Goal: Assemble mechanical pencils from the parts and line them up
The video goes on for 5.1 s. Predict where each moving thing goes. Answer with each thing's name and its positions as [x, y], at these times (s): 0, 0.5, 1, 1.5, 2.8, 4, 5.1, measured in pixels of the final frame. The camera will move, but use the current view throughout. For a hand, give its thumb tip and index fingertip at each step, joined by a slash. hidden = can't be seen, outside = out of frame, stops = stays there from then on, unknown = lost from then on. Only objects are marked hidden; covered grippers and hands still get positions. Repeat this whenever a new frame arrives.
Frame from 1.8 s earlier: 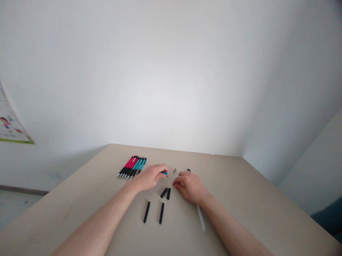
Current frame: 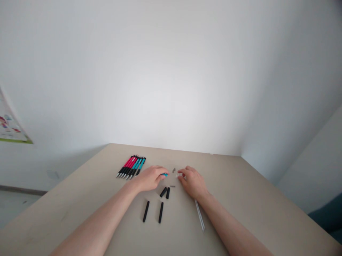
small metal spring: [173, 186] [173, 186] [173, 186] [173, 186] [173, 186] [173, 186] [175, 179]
thin white lead tube: [198, 211] [198, 211] [198, 211] [198, 211] [176, 179] [174, 177] [169, 178]
left hand: [166, 176]/[171, 177] [168, 176]/[174, 173] [170, 178]/[174, 175] [165, 169]/[169, 171] [173, 181]/[173, 184] [169, 176]/[170, 180] [165, 176]/[165, 181]
right hand: [181, 176]/[178, 173] [176, 175]/[174, 175] [173, 175]/[172, 177] [191, 181]/[192, 185] [177, 181]/[176, 183] [180, 174]/[179, 179] [179, 179]/[178, 181]

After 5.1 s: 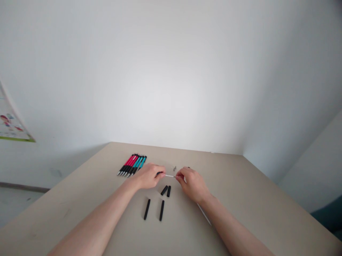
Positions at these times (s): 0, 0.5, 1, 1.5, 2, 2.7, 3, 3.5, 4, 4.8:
small metal spring: [175, 177] [171, 176] [169, 171] [169, 172] [169, 174] hidden hidden hidden hidden hidden
short black grip sleeve: [169, 191] [169, 191] [169, 192] [175, 186] [177, 176] [172, 176] [173, 175] [180, 174] [180, 178] [177, 181]
right hand: [179, 176]/[178, 179] [174, 177]/[173, 179] [176, 190]/[170, 191] [179, 189]/[176, 187] [181, 178]/[177, 176] [176, 178]/[172, 177] [178, 176]/[173, 174] [185, 176]/[178, 170] [184, 178]/[179, 176] [181, 184]/[176, 183]

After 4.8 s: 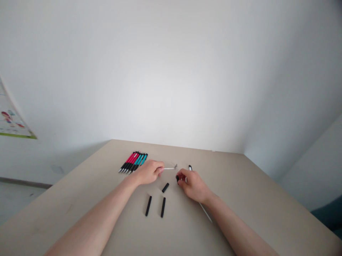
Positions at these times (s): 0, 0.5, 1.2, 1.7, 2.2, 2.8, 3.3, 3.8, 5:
long black lower barrel: [163, 207] [163, 207] [163, 208] [183, 167] [180, 169] [181, 166] [179, 169] [180, 169] [181, 175]
right hand: [181, 182]/[177, 180] [182, 175]/[178, 172] [172, 201]/[163, 203] [185, 170]/[183, 170] [183, 171]/[180, 172] [183, 167]/[181, 166] [180, 169]/[177, 168] [180, 168]/[179, 167] [175, 174]/[173, 175]

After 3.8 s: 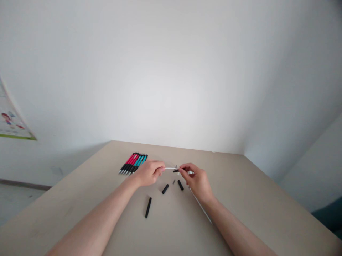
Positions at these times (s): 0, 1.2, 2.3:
long black lower barrel: [180, 170] [181, 176] [173, 174]
left hand: [163, 168]/[162, 175] [165, 173]/[163, 179] [171, 177]/[171, 175]
right hand: [180, 169]/[179, 169] [175, 176]/[173, 176] [177, 173]/[176, 182]

